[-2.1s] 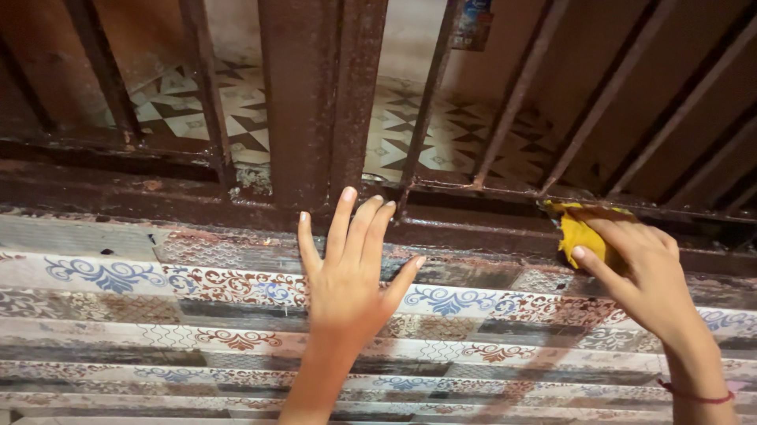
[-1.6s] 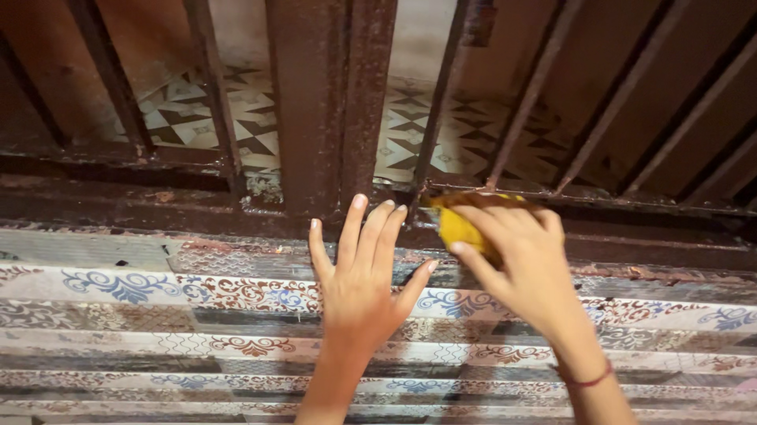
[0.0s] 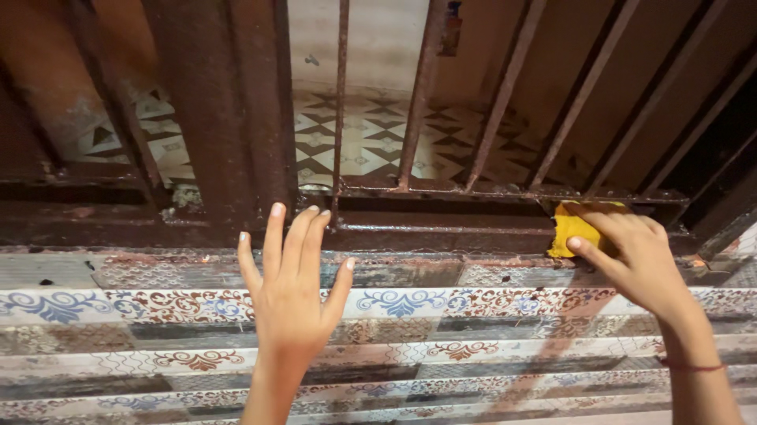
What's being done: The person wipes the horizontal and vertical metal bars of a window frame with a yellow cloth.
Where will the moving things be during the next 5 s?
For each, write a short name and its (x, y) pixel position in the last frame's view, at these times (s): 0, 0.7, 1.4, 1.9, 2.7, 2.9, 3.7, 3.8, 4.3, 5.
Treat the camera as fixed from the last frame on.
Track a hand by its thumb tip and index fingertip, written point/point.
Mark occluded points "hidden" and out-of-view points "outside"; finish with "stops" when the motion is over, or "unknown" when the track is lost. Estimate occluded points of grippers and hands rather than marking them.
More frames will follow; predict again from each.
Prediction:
yellow cloth with multicolored print: (577, 228) (372, 221) (505, 228) (581, 229) (368, 224) (343, 223) (554, 222) (577, 222) (500, 226) (361, 221)
right hand: (573, 243)/(581, 217) (366, 240)/(377, 205) (505, 247)/(510, 215) (576, 246)/(587, 217) (359, 243)/(376, 208) (331, 243)/(343, 210) (554, 235)/(565, 217) (573, 234)/(587, 219) (493, 246)/(504, 213) (355, 244)/(364, 207)

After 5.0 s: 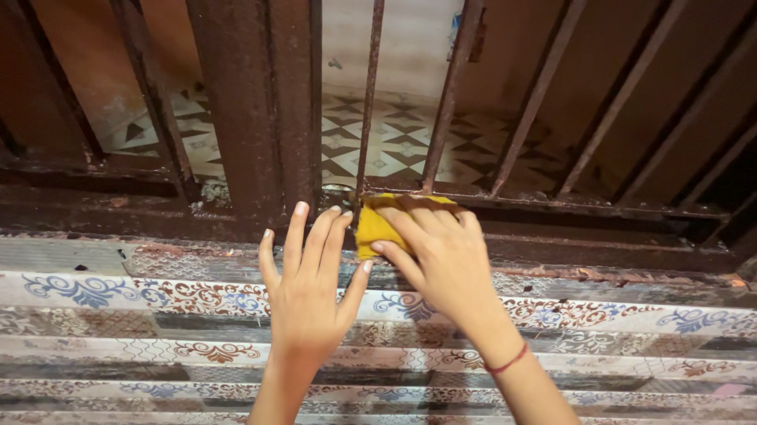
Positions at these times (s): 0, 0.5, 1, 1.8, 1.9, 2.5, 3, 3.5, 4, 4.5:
yellow cloth with multicolored print: (383, 222) (547, 233) (600, 234) (493, 231) (530, 233) (605, 232) (756, 322) (700, 254) (706, 251) (726, 229)
left hand: (366, 263)/(344, 216) (367, 260)/(345, 214) (396, 282)/(399, 245) (434, 258)/(408, 211) (433, 257)/(408, 210) (435, 257)/(408, 209) stops
right hand: (377, 244)/(387, 208) (544, 253)/(557, 223) (585, 245)/(609, 226) (487, 251)/(503, 222) (520, 251)/(536, 229) (607, 249)/(607, 228) outside/(745, 321) (645, 258)/(680, 274) (651, 250)/(669, 296) (673, 222)/(700, 278)

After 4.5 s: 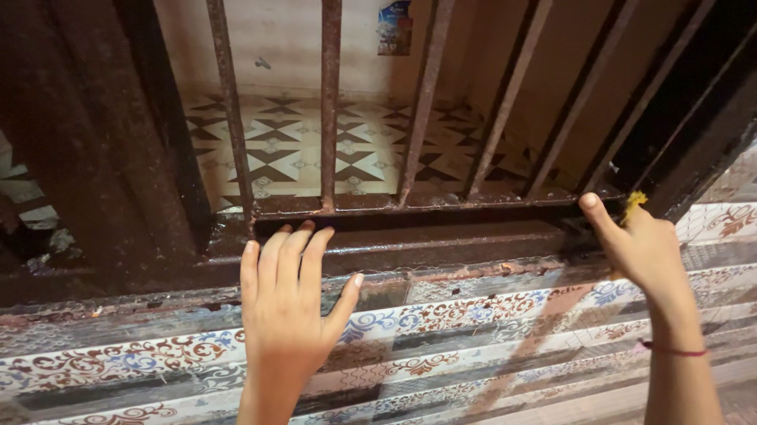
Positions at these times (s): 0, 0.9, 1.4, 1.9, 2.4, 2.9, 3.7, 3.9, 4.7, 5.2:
yellow cloth with multicolored print: (634, 205) (635, 217) (618, 230) (638, 218) (623, 223) (641, 195) (605, 221) (604, 218) (610, 221) (630, 186)
left hand: (356, 274)/(323, 232) (359, 276)/(324, 231) (356, 277)/(323, 233) (357, 277)/(324, 232) (355, 279)/(322, 236) (356, 279)/(324, 237) (355, 275)/(323, 233) (355, 274)/(323, 233) (356, 273)/(338, 230) (417, 277)/(376, 218)
right hand: (589, 205)/(617, 254) (591, 216)/(613, 257) (586, 228)/(588, 224) (626, 206)/(603, 235) (650, 228)/(608, 214) (642, 188)/(623, 210) (612, 202)/(620, 215) (610, 210)/(615, 214) (621, 225)/(622, 206) (600, 211)/(606, 177)

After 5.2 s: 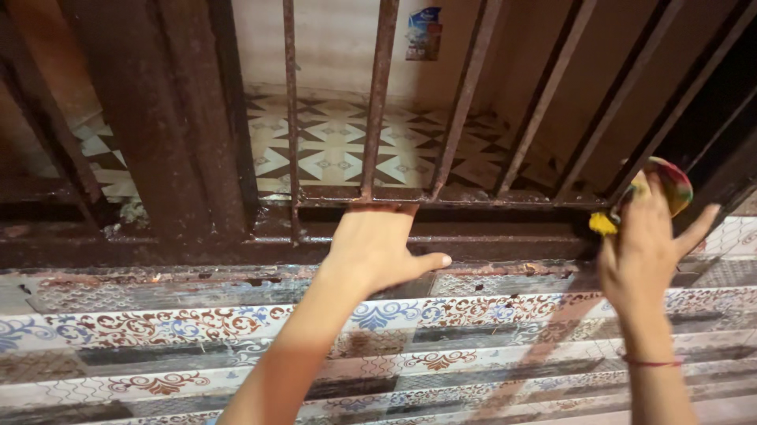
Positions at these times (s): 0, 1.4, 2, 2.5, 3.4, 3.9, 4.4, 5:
yellow cloth with multicolored print: (654, 192) (640, 201) (630, 189) (644, 200) (697, 244) (578, 198) stops
right hand: (623, 215)/(630, 182) (610, 231)/(612, 192) (606, 211)/(608, 199) (615, 227)/(620, 205) (717, 229)/(698, 230) (526, 216)/(558, 210) (544, 229)/(557, 206) (562, 231)/(564, 217)

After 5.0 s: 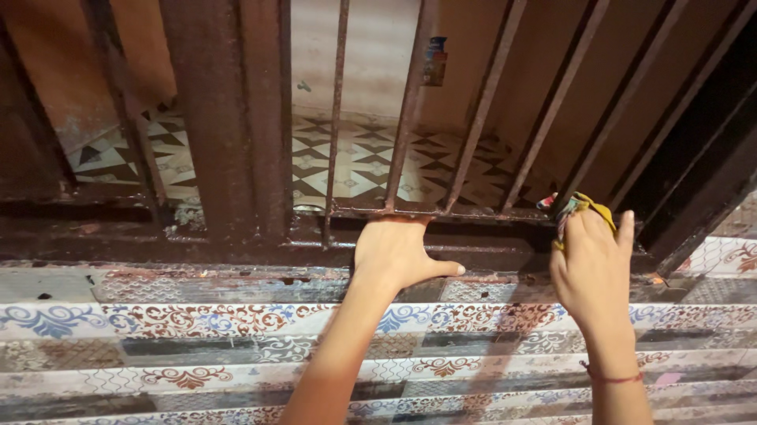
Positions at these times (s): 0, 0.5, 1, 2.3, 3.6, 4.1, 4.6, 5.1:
yellow cloth with multicolored print: (578, 213) (603, 281) (546, 213) (535, 204) (463, 198) (475, 203) (477, 200) (479, 216)
left hand: (460, 275)/(423, 224) (461, 274)/(429, 215) (460, 274)/(426, 221) (461, 272)/(432, 220) (467, 268)/(430, 225) (443, 253)/(432, 222) (464, 270)/(434, 214) (464, 273)/(434, 224)
right hand: (562, 241)/(564, 228) (611, 264)/(609, 256) (548, 252)/(553, 230) (508, 226)/(515, 221) (433, 202)/(459, 219) (450, 233)/(464, 217) (448, 220)/(457, 215) (473, 257)/(477, 250)

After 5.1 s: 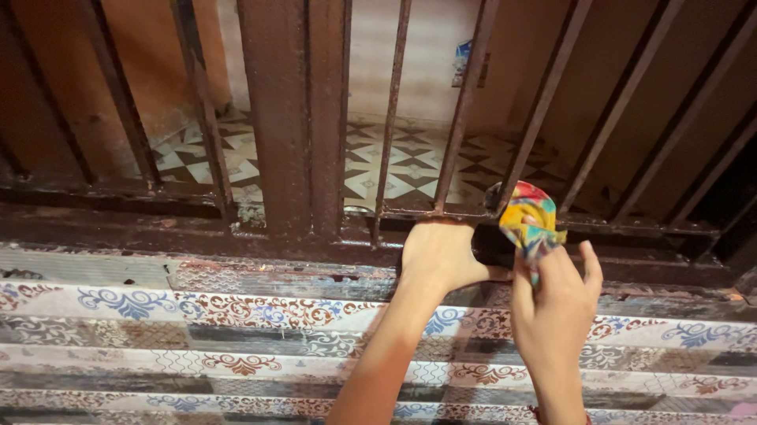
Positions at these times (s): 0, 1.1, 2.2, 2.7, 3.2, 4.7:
yellow cloth with multicolored print: (529, 220) (480, 200) (497, 223) (420, 202) (420, 196) (434, 227)
left hand: (511, 276)/(480, 227) (474, 239)/(484, 229) (472, 262)/(464, 253) (509, 279)/(502, 202) (516, 281)/(482, 181) (393, 270)/(421, 254)
right hand: (522, 261)/(526, 254) (443, 233)/(449, 207) (501, 238)/(499, 219) (398, 241)/(405, 219) (391, 221)/(401, 199) (417, 267)/(417, 250)

